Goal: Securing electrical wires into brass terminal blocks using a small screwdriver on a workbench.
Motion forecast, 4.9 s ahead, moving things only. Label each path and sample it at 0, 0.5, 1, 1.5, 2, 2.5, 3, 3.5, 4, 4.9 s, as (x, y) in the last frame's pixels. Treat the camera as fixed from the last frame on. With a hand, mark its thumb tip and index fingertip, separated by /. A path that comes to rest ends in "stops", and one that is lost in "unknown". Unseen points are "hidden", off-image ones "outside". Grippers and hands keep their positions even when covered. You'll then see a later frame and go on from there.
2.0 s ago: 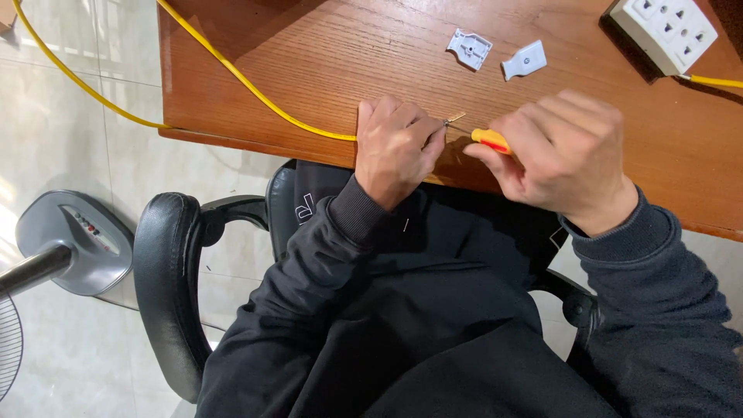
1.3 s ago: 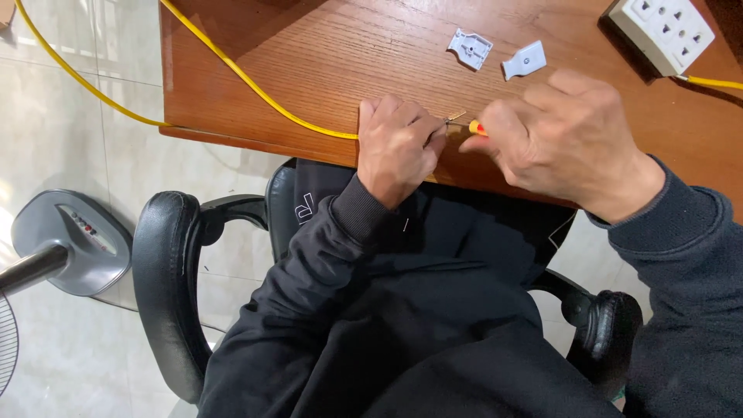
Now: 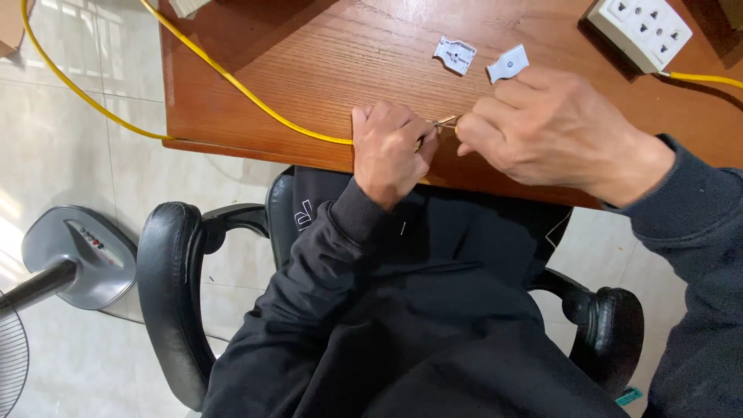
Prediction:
yellow and red screwdriver: (455, 125) (467, 117) (473, 123) (469, 129) (466, 134) (540, 105) (569, 85) stops
yellow electrical cable: (250, 96) (251, 94) (248, 93) (252, 92) (249, 90) (237, 86) (250, 86) stops
brass terminal pin: (442, 121) (442, 120) (442, 126) (441, 128) (441, 129) (434, 141) (453, 145) (449, 126) (444, 124) (449, 121)
left hand: (428, 124)/(422, 145) (427, 125)/(423, 140) (423, 129)/(423, 141) (430, 126)/(421, 147) (427, 130)/(425, 139) (421, 137)/(430, 130) (445, 148)/(445, 118) (434, 154)/(435, 112) (433, 153)/(421, 131) (439, 143)/(438, 142)
right hand: (450, 135)/(499, 136) (454, 116)/(505, 111) (443, 123)/(510, 121) (436, 135)/(482, 133) (438, 139)/(497, 134) (529, 117)/(541, 115) (465, 135)/(467, 144) (463, 129)/(460, 117) (456, 145)/(461, 146) (448, 136)/(457, 138)

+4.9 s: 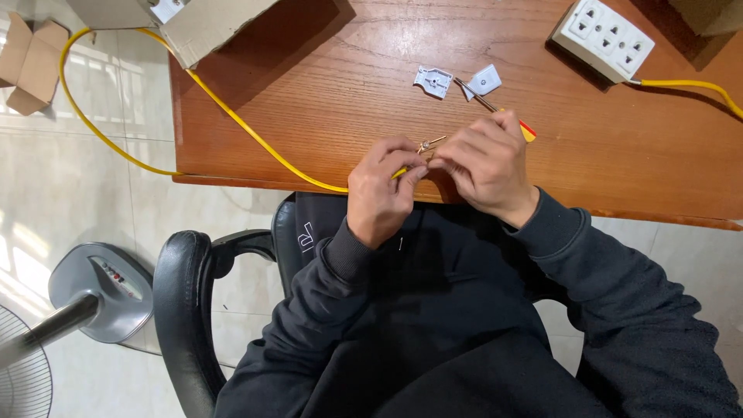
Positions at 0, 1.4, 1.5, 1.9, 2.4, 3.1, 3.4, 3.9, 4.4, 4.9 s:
yellow electrical cable: (244, 127) (243, 124) (243, 125) (245, 122) (246, 121) (243, 120) (227, 118) (232, 114) (231, 120) (236, 117)
brass terminal pin: (431, 143) hidden hidden (431, 167) (433, 165) (427, 205) (402, 164) (408, 146) (413, 130) (423, 125)
left hand: (423, 163)/(422, 163) (423, 160)/(430, 161) (420, 157)/(430, 156) (413, 158)/(432, 156) (420, 157)/(433, 155) (419, 203)/(426, 202) (388, 147)/(400, 158) (409, 145)/(416, 148) (409, 146)/(418, 149) (404, 145)/(424, 147)
right hand: (428, 156)/(438, 157) (458, 148)/(464, 153) (455, 149)/(460, 152) (440, 149)/(447, 150) (442, 146)/(447, 147) (443, 145)/(449, 143) (441, 143)/(448, 143) (414, 173)/(427, 148) (444, 136)/(444, 123) (440, 144)/(447, 139)

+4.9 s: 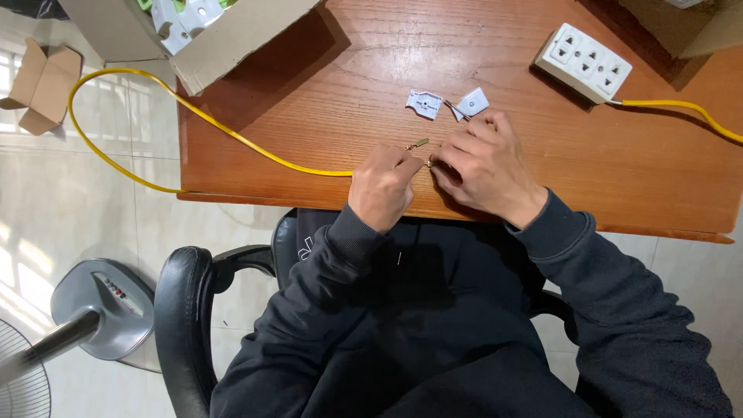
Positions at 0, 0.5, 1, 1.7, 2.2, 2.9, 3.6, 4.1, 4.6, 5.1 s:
yellow and red screwdriver: (459, 111) (459, 111) (459, 111) (459, 111) (489, 137) (507, 152) (498, 154) (494, 157) (495, 164) (503, 174)
brass terminal pin: (418, 144) (420, 145) (420, 148) (427, 147) (425, 142) (429, 149) (429, 156) (425, 158) (427, 163) (430, 168)
brass terminal pin: (431, 163) (431, 166) (440, 167) (427, 164) (426, 163) (430, 166) (432, 173) (427, 176) (424, 183) (425, 190)
left hand: (400, 163)/(420, 164) (406, 165)/(421, 168) (415, 156)/(419, 146) (430, 167)/(424, 150) (427, 166)/(420, 148) (427, 171)/(423, 158) (431, 178)/(428, 168) (425, 180)/(421, 173) (428, 190)/(421, 180) (429, 195)/(424, 191)
right hand: (434, 162)/(440, 157) (430, 166)/(442, 163) (439, 169)/(443, 167) (427, 162)/(430, 163) (479, 144)/(488, 130) (528, 158)/(515, 145) (520, 165)/(520, 138) (519, 161)/(509, 129) (514, 184)/(511, 129) (539, 190)/(519, 154)

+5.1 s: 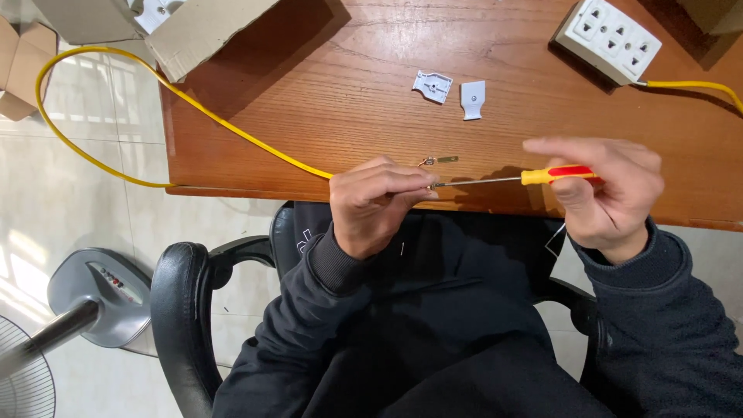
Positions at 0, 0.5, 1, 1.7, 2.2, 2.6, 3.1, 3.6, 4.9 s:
yellow and red screwdriver: (532, 176) (542, 186) (484, 167) (500, 201) (523, 198) (518, 198) (508, 202) (484, 181) (471, 179)
yellow electrical cable: (228, 125) (234, 124) (238, 126) (231, 125) (227, 133) (227, 139) (230, 145) (235, 140) (236, 141)
brass terminal pin: (434, 186) (433, 189) (436, 188) (440, 187) (464, 171) (468, 165) (459, 166) (441, 156) (435, 154)
left hand: (437, 190)/(432, 186) (433, 190)/(431, 188) (448, 195)/(447, 173) (448, 194)/(437, 165) (414, 171)/(408, 157) (414, 171)/(427, 171) (408, 171)/(437, 169) (415, 154)/(427, 160) (400, 161)/(426, 157)
right hand: (560, 186)/(536, 144) (551, 191)/(563, 150) (432, 182)/(439, 169) (445, 186)/(438, 181) (473, 165)/(476, 159) (488, 154)/(485, 154) (478, 169)/(472, 164) (461, 155)/(457, 154) (445, 158)/(441, 154)

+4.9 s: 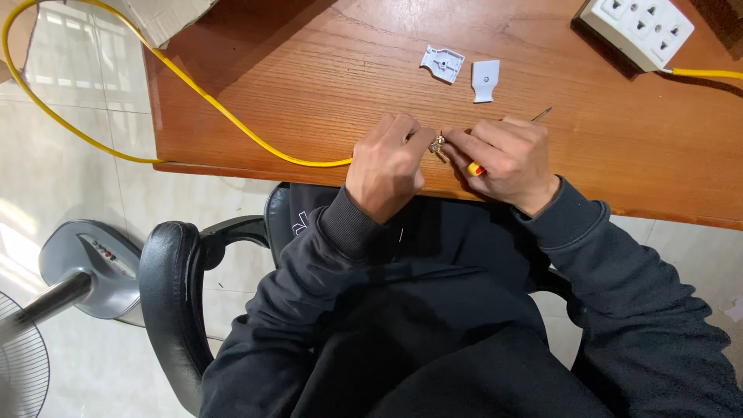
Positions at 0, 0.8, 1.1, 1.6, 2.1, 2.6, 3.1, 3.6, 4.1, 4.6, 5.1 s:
yellow and red screwdriver: (478, 167) (476, 169) (477, 169) (478, 162) (478, 155) (479, 149) (480, 155) (493, 158) (489, 160) (489, 153) (482, 153)
yellow electrical cable: (229, 116) (231, 118) (231, 115) (238, 118) (239, 116) (241, 114) (242, 112) (243, 109) (246, 110) stops
brass terminal pin: (438, 152) (441, 153) (441, 151) (441, 153) (441, 153) (449, 156) stops
left hand: (404, 144)/(431, 141) (408, 145)/(431, 140) (409, 140)/(431, 140) (408, 139)/(434, 137) (434, 138)/(433, 130) (437, 143)/(434, 144) (429, 140)/(434, 150) (434, 141)/(440, 148) (446, 143)/(439, 145) (449, 144)/(442, 145) (438, 135)/(439, 141)
right hand: (452, 143)/(447, 138) (448, 143)/(446, 138) (448, 141)/(448, 137) (446, 139)/(448, 137) (447, 139)/(445, 141) (458, 135)/(444, 139) (465, 141)/(447, 143) (465, 137)/(464, 139) (463, 138)/(461, 140) (461, 133)/(461, 137) (459, 131)/(460, 142)

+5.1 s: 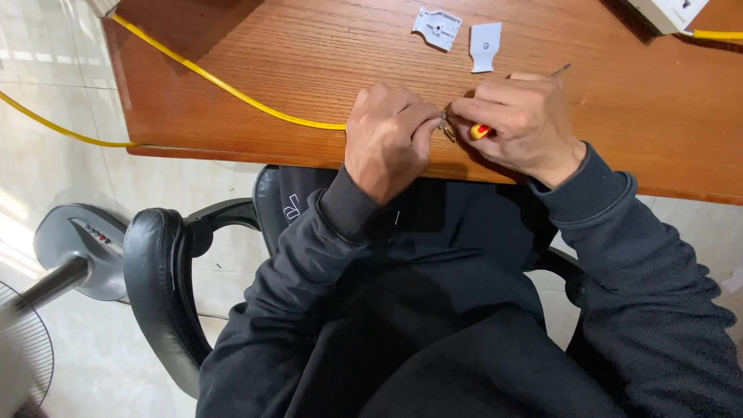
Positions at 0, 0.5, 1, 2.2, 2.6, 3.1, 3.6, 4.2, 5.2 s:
yellow and red screwdriver: (481, 130) (476, 123) (477, 117) (486, 93) (480, 100) (482, 99) (470, 108) (458, 99) (468, 107)
brass terminal pin: (445, 116) (442, 108) (443, 101) stops
right hand: (456, 106)/(457, 118) (467, 97)/(456, 109) (464, 89)/(457, 105) (481, 109)/(486, 83) (475, 119)/(480, 90) (475, 122)/(480, 90) (447, 122)/(489, 104) (440, 103)/(502, 96) (450, 136)/(518, 108)

